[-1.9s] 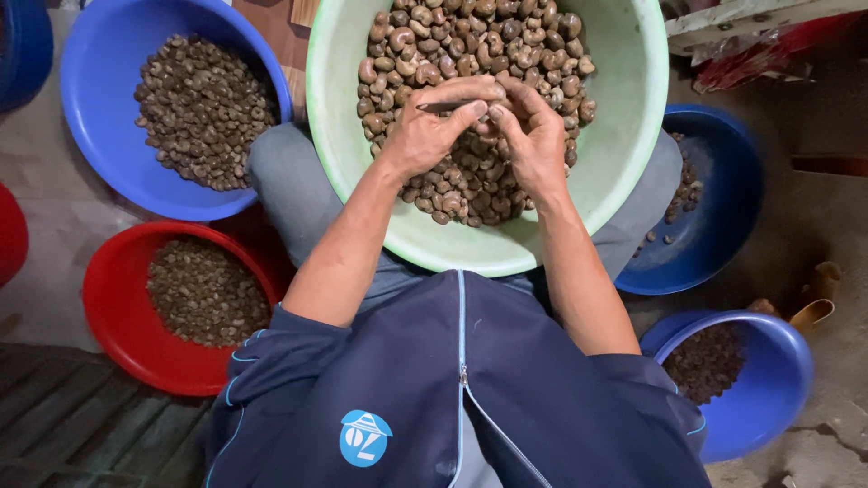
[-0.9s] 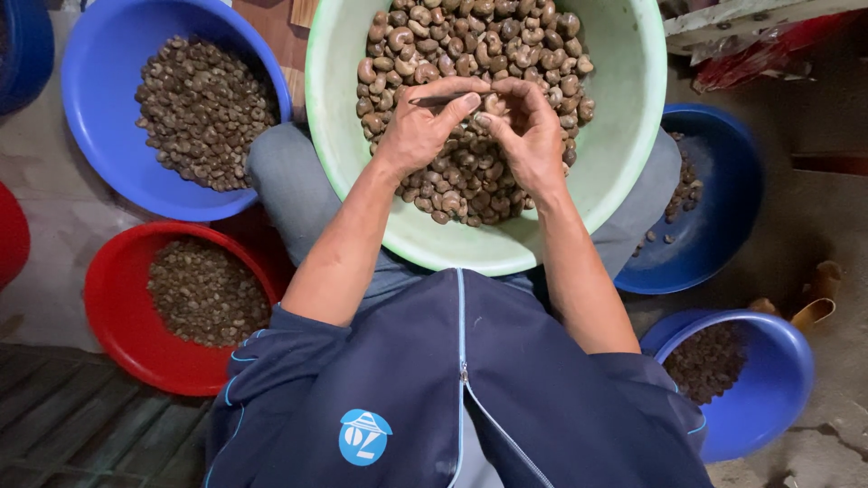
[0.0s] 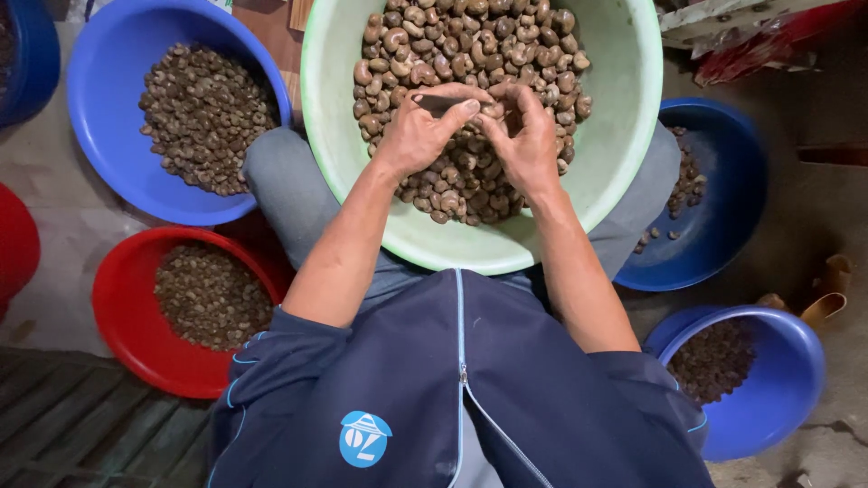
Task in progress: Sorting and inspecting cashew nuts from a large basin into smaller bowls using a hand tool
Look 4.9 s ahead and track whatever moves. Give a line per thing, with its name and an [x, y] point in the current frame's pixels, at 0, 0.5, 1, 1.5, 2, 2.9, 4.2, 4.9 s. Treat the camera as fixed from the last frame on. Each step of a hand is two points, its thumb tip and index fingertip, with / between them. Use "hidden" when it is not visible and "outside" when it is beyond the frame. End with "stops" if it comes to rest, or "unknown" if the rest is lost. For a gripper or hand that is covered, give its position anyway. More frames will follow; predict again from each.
small dark metal knife: [438, 103] [425, 104] [418, 88] [423, 84] [433, 87] [429, 99] [439, 108] [437, 101]
brown cashew nut: [492, 110] [491, 109] [727, 158] hidden hidden hidden hidden hidden
left hand: [472, 109]/[484, 103] [462, 105]/[473, 87] [449, 83]/[457, 63] [449, 84]/[452, 62] [453, 91]/[461, 73] [467, 98]/[480, 80] [482, 107]/[493, 97] [474, 96]/[486, 86]
right hand: [480, 120]/[494, 93] [480, 123]/[498, 96] [708, 164]/[758, 151] [533, 117]/[540, 90] [484, 125]/[488, 111] [484, 112]/[492, 69] [481, 118]/[488, 85] [476, 117]/[486, 86]

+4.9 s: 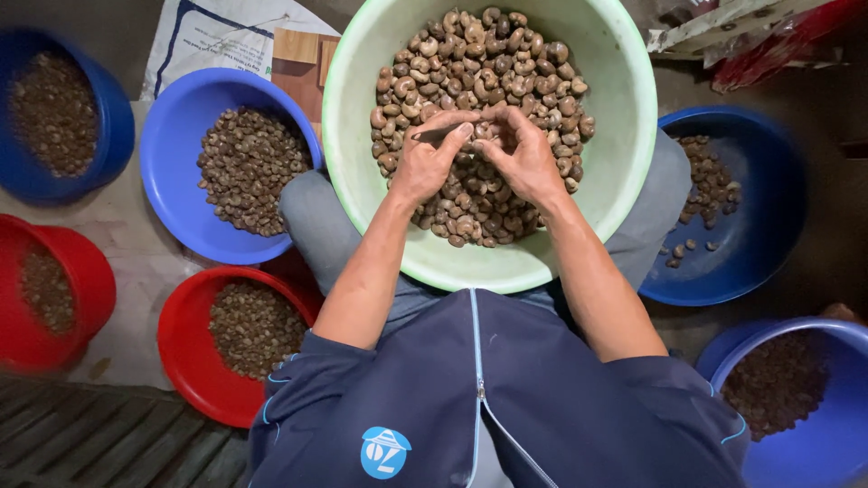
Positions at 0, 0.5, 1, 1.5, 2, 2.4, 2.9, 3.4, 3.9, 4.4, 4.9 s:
brown cashew nut: [486, 131] [483, 136] [492, 134] [492, 122] [516, 121] hidden hidden hidden hidden hidden hidden
left hand: [467, 126]/[478, 116] [468, 130]/[477, 123] [474, 133]/[486, 123] [475, 128]/[485, 114] [464, 124]/[473, 109] [448, 122]/[454, 109] [450, 126]/[458, 110] [454, 128]/[460, 119] [457, 124]/[464, 109] [463, 128]/[475, 113] [453, 121]/[463, 108]
right hand: [476, 144]/[483, 116] [476, 147]/[480, 119] [484, 140]/[480, 117] [496, 133]/[493, 107] [511, 122]/[519, 92] [731, 153]/[749, 143] [560, 132]/[564, 105] [504, 119]/[515, 111] [489, 118]/[481, 105] [490, 127]/[485, 98] [495, 130]/[487, 99]

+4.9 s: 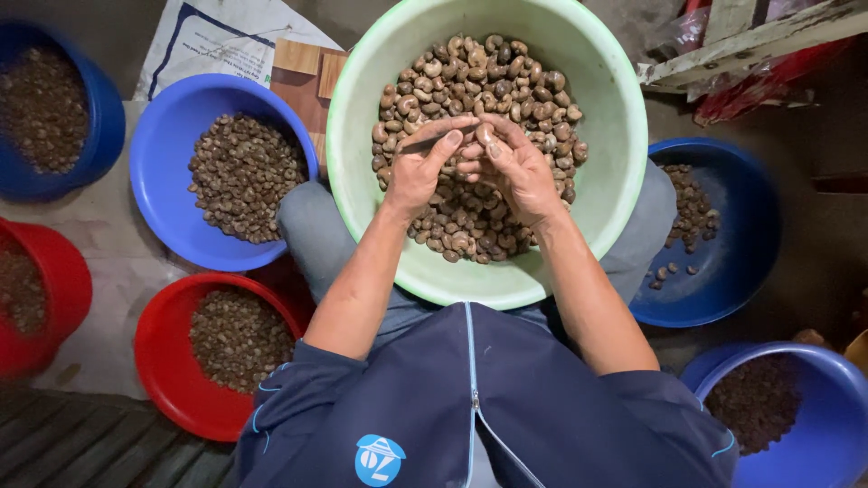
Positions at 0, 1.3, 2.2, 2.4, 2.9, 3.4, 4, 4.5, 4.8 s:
brown cashew nut: [486, 134] [488, 131] [480, 146] [481, 145] [479, 148] [488, 143] [549, 131] [689, 197] hidden
left hand: [456, 133]/[466, 121] [461, 144]/[473, 135] [466, 142]/[474, 135] [467, 143]/[476, 133] [468, 147]/[478, 139] [474, 146]/[484, 134] [450, 137]/[457, 122] stops
right hand: [494, 145]/[487, 116] [491, 148]/[492, 115] [476, 159]/[482, 127] [473, 159]/[482, 128] [473, 161]/[484, 133] [488, 148]/[484, 128] [546, 139]/[546, 121] [707, 199]/[742, 182] [561, 152]/[563, 131]

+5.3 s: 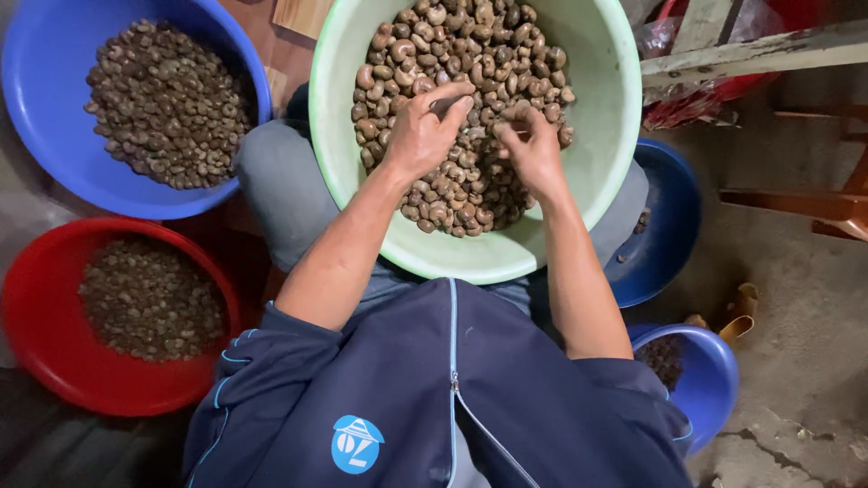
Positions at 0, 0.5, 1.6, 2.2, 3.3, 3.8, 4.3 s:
brown cashew nut: [503, 125] [487, 107] [491, 111] [492, 110] [500, 103] [499, 103] [495, 113]
left hand: [463, 106]/[471, 90] [474, 111]/[484, 89] [492, 108]/[500, 99] [488, 107]/[497, 99] stops
right hand: [501, 130]/[502, 117] [498, 113]/[494, 96] stops

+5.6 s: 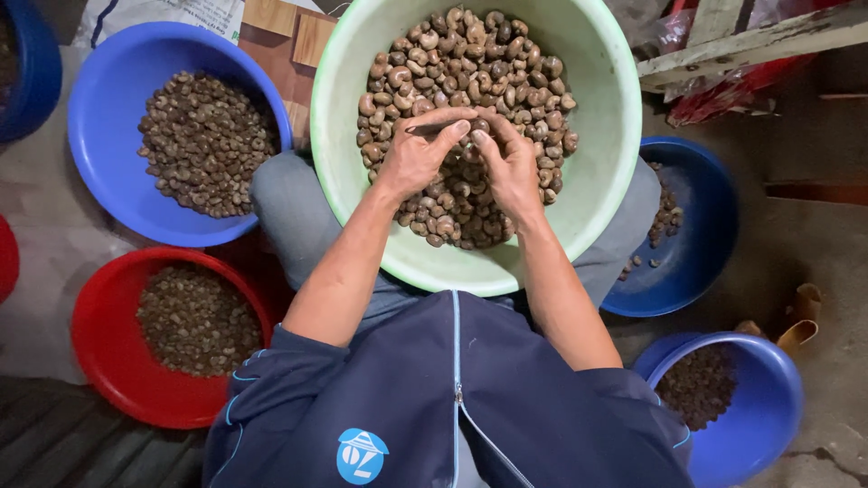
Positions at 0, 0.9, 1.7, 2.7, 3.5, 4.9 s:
small dark metal knife: [430, 129] [429, 132] [426, 123] [441, 130] [448, 131] [427, 122]
brown cashew nut: [479, 127] [478, 129] [706, 194] hidden hidden hidden
right hand: [479, 136]/[475, 112] [466, 136]/[478, 109] [697, 197]/[719, 192] [494, 152]/[492, 140] [483, 162]/[477, 155] [477, 128]/[483, 106]

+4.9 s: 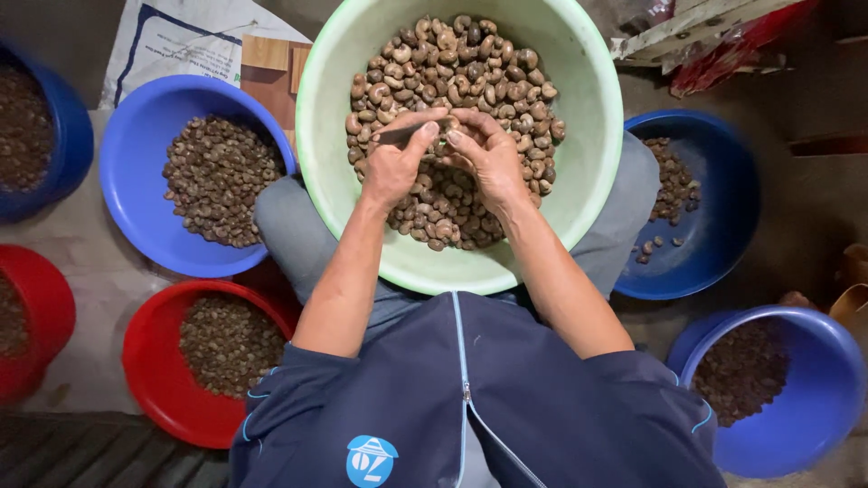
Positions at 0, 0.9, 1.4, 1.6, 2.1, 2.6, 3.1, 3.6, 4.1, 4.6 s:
small dark metal knife: [399, 136] [404, 141] [402, 138] [405, 139] [407, 141] [413, 132] [418, 138] [420, 138] [420, 140] [414, 145]
brown cashew nut: [448, 126] [455, 123] [454, 127] [458, 129] [470, 128] [679, 159] hidden hidden hidden hidden
right hand: [452, 134]/[457, 113] [460, 130]/[463, 108] [462, 132]/[459, 115] [457, 137]/[463, 115] [469, 135]/[475, 113] [697, 160]/[709, 153] [532, 135]/[550, 114] [472, 139]/[472, 120] [455, 142]/[459, 114] [453, 143]/[461, 112]

